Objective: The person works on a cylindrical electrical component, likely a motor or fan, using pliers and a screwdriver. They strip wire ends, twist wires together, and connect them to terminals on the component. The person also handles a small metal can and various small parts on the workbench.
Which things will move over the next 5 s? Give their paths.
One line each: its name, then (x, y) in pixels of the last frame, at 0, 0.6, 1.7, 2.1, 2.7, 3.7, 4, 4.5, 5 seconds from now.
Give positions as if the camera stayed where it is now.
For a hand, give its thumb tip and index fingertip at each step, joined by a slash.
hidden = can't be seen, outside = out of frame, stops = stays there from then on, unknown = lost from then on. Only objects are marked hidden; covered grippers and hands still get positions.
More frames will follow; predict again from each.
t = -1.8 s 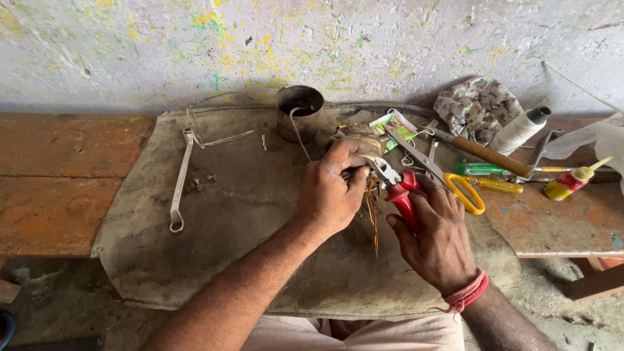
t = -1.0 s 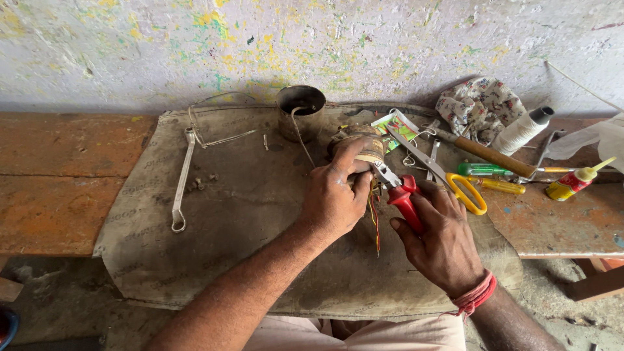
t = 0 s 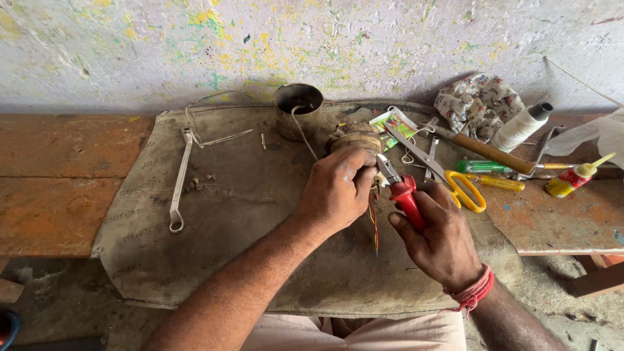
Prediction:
red-handled pliers: (403, 190) (443, 164) (400, 191) (401, 192) (430, 174) (404, 181) (404, 180) (442, 158) (448, 154)
left hand: (376, 168)/(370, 163) (388, 170)/(355, 165) (367, 148)/(364, 150) (376, 157)/(374, 154) (365, 156)/(369, 149) (384, 169)/(369, 155) (389, 164)/(362, 155) (352, 188)/(354, 182) (349, 167)/(351, 162)
right hand: (394, 217)/(401, 196) (433, 183)/(427, 185) (390, 225)/(391, 196) (389, 221)/(398, 212) (417, 203)/(421, 180) (392, 207)/(401, 197) (399, 199)/(398, 195) (439, 180)/(452, 159) (392, 193)/(397, 179)

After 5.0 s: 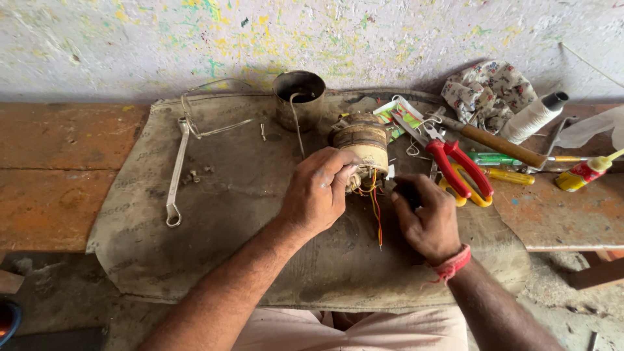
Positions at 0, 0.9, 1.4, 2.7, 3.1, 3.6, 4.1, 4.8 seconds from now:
cylindrical electric motor with wires: (360, 146) (360, 135) (372, 118) (372, 112) (367, 105) (365, 111) stops
left hand: (350, 165)/(352, 161) (341, 110)/(343, 103) (348, 92)/(347, 89) (377, 109)/(376, 107) (373, 116)/(377, 107) (373, 116)/(370, 114) stops
right hand: (395, 193)/(400, 178) (378, 144)/(383, 113) (392, 111)/(390, 91) (403, 97)/(405, 89) (381, 97)/(386, 97) (380, 105)/(380, 104) (382, 111)/(383, 108) (397, 110)/(396, 104)

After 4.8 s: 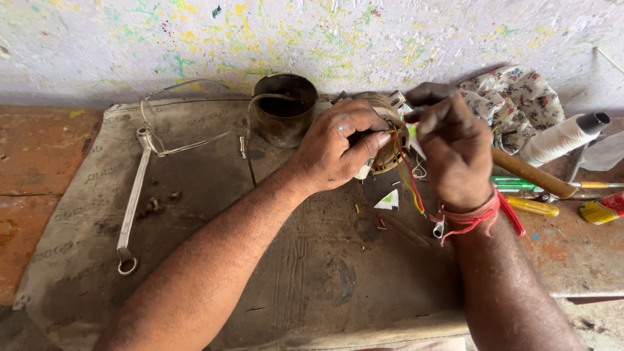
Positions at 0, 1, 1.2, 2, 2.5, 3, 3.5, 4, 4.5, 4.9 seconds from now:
left hand: (385, 139)/(382, 136) (387, 139)/(387, 135) (384, 139)/(384, 135) (380, 135)/(377, 128) (366, 151)/(384, 111) (414, 205)/(442, 173) (406, 189)/(421, 173) (406, 187)/(423, 170) (411, 183)/(412, 173) (405, 184)/(391, 182)
right hand: (419, 136)/(419, 131) (428, 139)/(426, 123) (408, 151)/(419, 132) (426, 154)/(417, 147) (406, 221)/(437, 203) (438, 193)/(441, 185) (448, 179)/(440, 180) (442, 179)/(440, 183) (424, 189)/(429, 177) (431, 184)/(442, 194)

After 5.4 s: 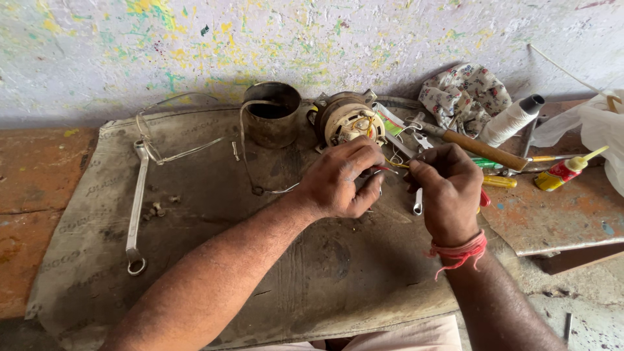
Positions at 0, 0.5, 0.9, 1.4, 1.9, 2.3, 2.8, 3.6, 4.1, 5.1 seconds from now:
left hand: (377, 175)/(377, 171) (379, 160)/(378, 151) (354, 160)/(362, 150) (341, 144)/(344, 145) (350, 141)/(349, 108) (351, 146)/(348, 109) (351, 140)/(348, 114) (342, 128)/(351, 112) (342, 128)/(352, 114) (357, 137)/(354, 116)
right hand: (417, 163)/(423, 160) (383, 193)/(391, 188) (383, 174)/(386, 175) (423, 152)/(444, 137) (408, 148)/(412, 122) (413, 146)/(406, 133) (399, 156)/(400, 143) (406, 151)/(393, 143) (394, 159)/(392, 143) (383, 146)/(394, 141)

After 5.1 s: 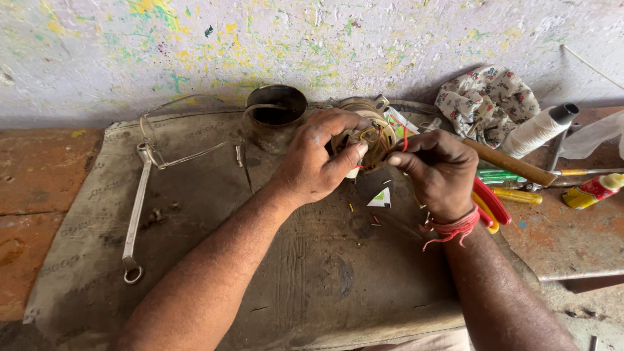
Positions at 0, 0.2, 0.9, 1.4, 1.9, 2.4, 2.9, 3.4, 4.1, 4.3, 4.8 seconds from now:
left hand: (363, 147)/(362, 125) (361, 147)/(361, 125) (359, 141)/(361, 125) (368, 143)/(366, 128) (367, 138)/(368, 133) (373, 143)/(369, 135) (367, 138)/(370, 128) (366, 139)/(365, 131) (365, 140)/(366, 130) stops
right hand: (393, 157)/(404, 152) (418, 142)/(421, 145) (403, 152)/(408, 143) (379, 162)/(386, 157) (368, 162)/(375, 157) (368, 161)/(373, 156) (390, 146)/(365, 125) (385, 141)/(370, 121) (398, 129)/(397, 124) (389, 140)/(378, 126) (392, 126)/(394, 119)

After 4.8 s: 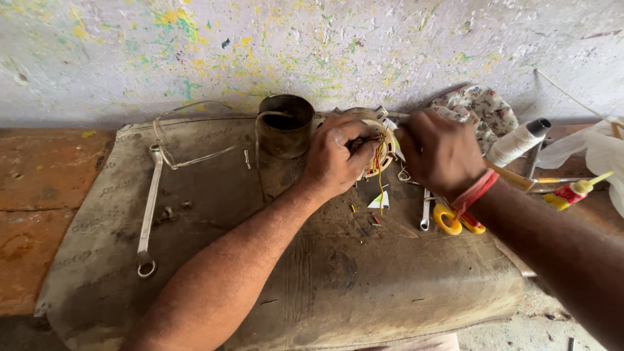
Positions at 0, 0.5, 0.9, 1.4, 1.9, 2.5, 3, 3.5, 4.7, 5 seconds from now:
left hand: (374, 144)/(374, 134) (372, 143)/(374, 135) (372, 145)/(378, 134) (374, 145)/(375, 135) (375, 150)/(374, 136) (368, 178)/(381, 158) (391, 167)/(387, 164) (394, 166)/(388, 162) (388, 177)/(387, 170) (397, 179)/(390, 164)
right hand: (398, 133)/(398, 127) (385, 137)/(390, 145) (396, 148)/(388, 136) (397, 136)/(399, 130) (394, 143)/(392, 160) (390, 170)/(394, 164) (403, 155)/(405, 148) (388, 223)/(382, 217) (403, 170)/(410, 164) (395, 165)/(413, 156)

